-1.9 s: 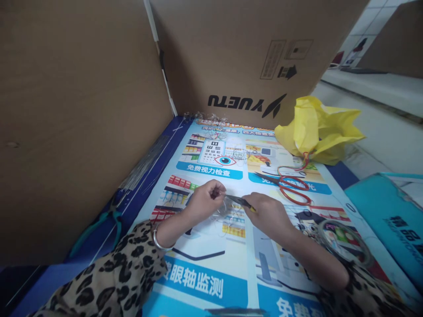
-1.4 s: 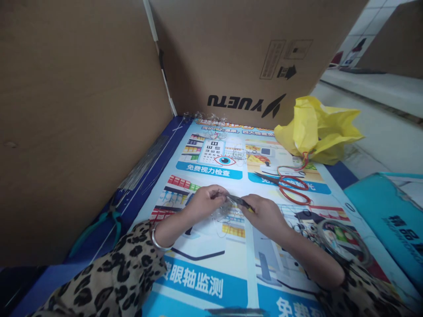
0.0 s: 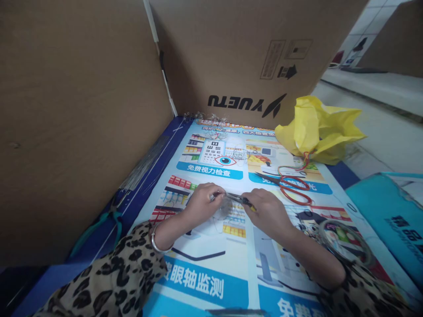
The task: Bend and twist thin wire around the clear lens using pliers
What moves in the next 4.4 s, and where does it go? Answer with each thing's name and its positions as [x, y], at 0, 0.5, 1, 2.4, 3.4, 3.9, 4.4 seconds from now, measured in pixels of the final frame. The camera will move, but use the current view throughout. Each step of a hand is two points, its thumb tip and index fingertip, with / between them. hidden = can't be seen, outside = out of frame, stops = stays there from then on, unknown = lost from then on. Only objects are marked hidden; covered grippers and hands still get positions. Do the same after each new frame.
right hand: [245, 203]/[242, 199] [248, 200]/[244, 194] [249, 200]/[248, 199] [250, 202]/[247, 202] stops

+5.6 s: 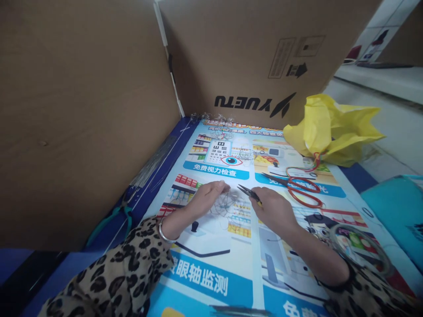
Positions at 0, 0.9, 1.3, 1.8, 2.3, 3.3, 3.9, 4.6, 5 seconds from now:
yellow-handled pliers: [251, 195] [220, 223] [220, 223] [220, 223] [220, 223] [220, 223] [257, 189] [254, 191] [253, 191]
looped silver wire ornament: [222, 203] [229, 197] [231, 197] [225, 196] [229, 198] [229, 197] [235, 197] [234, 204] [238, 205]
left hand: [225, 184]/[231, 192] [229, 184]/[234, 187] [231, 186]/[239, 190] [228, 184]/[233, 187] [227, 199]/[236, 190] [228, 201]/[235, 188] [234, 196]/[232, 178] [231, 186]/[238, 182] [237, 196]/[244, 194]
right hand: [253, 197]/[252, 195] [251, 211]/[237, 201] [237, 226]/[222, 216] [240, 221]/[223, 214] [234, 215]/[231, 216] [239, 221]/[225, 218] [250, 193]/[248, 188] [247, 195]/[244, 190] [246, 195]/[243, 190]

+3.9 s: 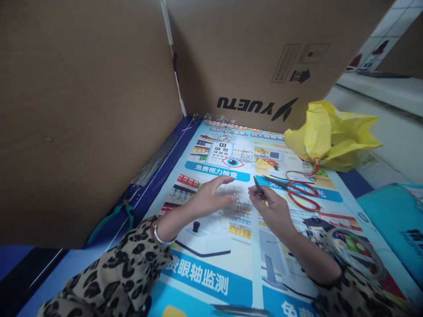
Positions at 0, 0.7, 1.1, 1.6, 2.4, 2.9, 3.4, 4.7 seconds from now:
looped silver wire ornament: [238, 199] [239, 207] [241, 207] [242, 207] [240, 206] [240, 203] [243, 210] [242, 212]
left hand: [237, 198]/[235, 180] [234, 189]/[241, 184] [240, 198]/[246, 196] [244, 211]/[246, 198] [235, 201]/[242, 193] [240, 211]/[241, 187] [235, 209]/[248, 192] [230, 203]/[237, 194]

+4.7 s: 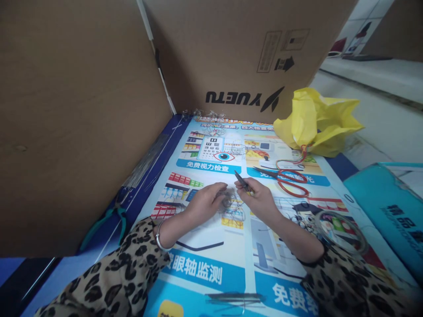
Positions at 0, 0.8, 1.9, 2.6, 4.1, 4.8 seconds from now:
yellow-handled pliers: [245, 185] [242, 187] [239, 189] [245, 184] [253, 181] [237, 194]
short thin wire piece: hidden hidden hidden [189, 186] [240, 181] [230, 177]
left hand: [222, 196]/[227, 187] [198, 190]/[203, 184] [178, 201]/[180, 202] [182, 200]/[184, 201] [238, 182]/[243, 181] [220, 168]/[225, 172]
right hand: [240, 190]/[236, 184] [238, 193]/[233, 186] [238, 196]/[232, 190] [239, 189]/[237, 185] [242, 187]/[242, 190] [232, 196]/[229, 209]

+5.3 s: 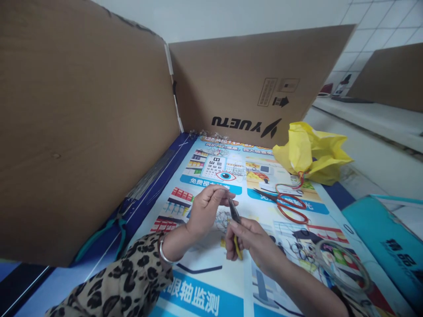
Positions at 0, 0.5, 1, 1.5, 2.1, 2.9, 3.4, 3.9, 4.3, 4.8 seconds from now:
left hand: [224, 190]/[227, 192] [225, 193]/[231, 195] [228, 198]/[233, 198] [228, 194]/[227, 197] [227, 197]/[229, 200] [229, 194]/[230, 198] [228, 196]/[232, 199] [229, 199]/[232, 200] [230, 199]/[232, 198] [230, 199]/[229, 199]
right hand: [231, 220]/[230, 239] [231, 220]/[231, 239] [229, 221]/[231, 240] [228, 223]/[235, 240] [228, 224]/[235, 242] [229, 222]/[234, 239] [230, 222]/[233, 242] [229, 222]/[234, 242] [229, 223]/[235, 238] [230, 226]/[239, 237]

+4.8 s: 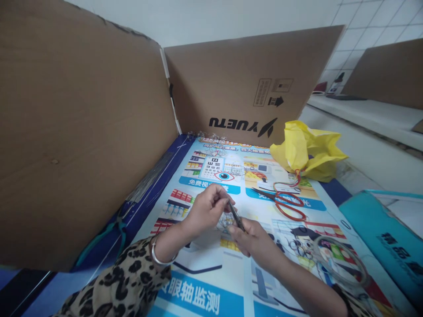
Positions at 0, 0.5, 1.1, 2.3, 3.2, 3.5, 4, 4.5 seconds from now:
left hand: [227, 199]/[226, 199] [228, 200]/[225, 200] [226, 190]/[231, 191] [225, 195]/[231, 200] [229, 196]/[227, 197] [225, 193]/[224, 192] [227, 198]/[229, 199] [220, 203]/[224, 211]

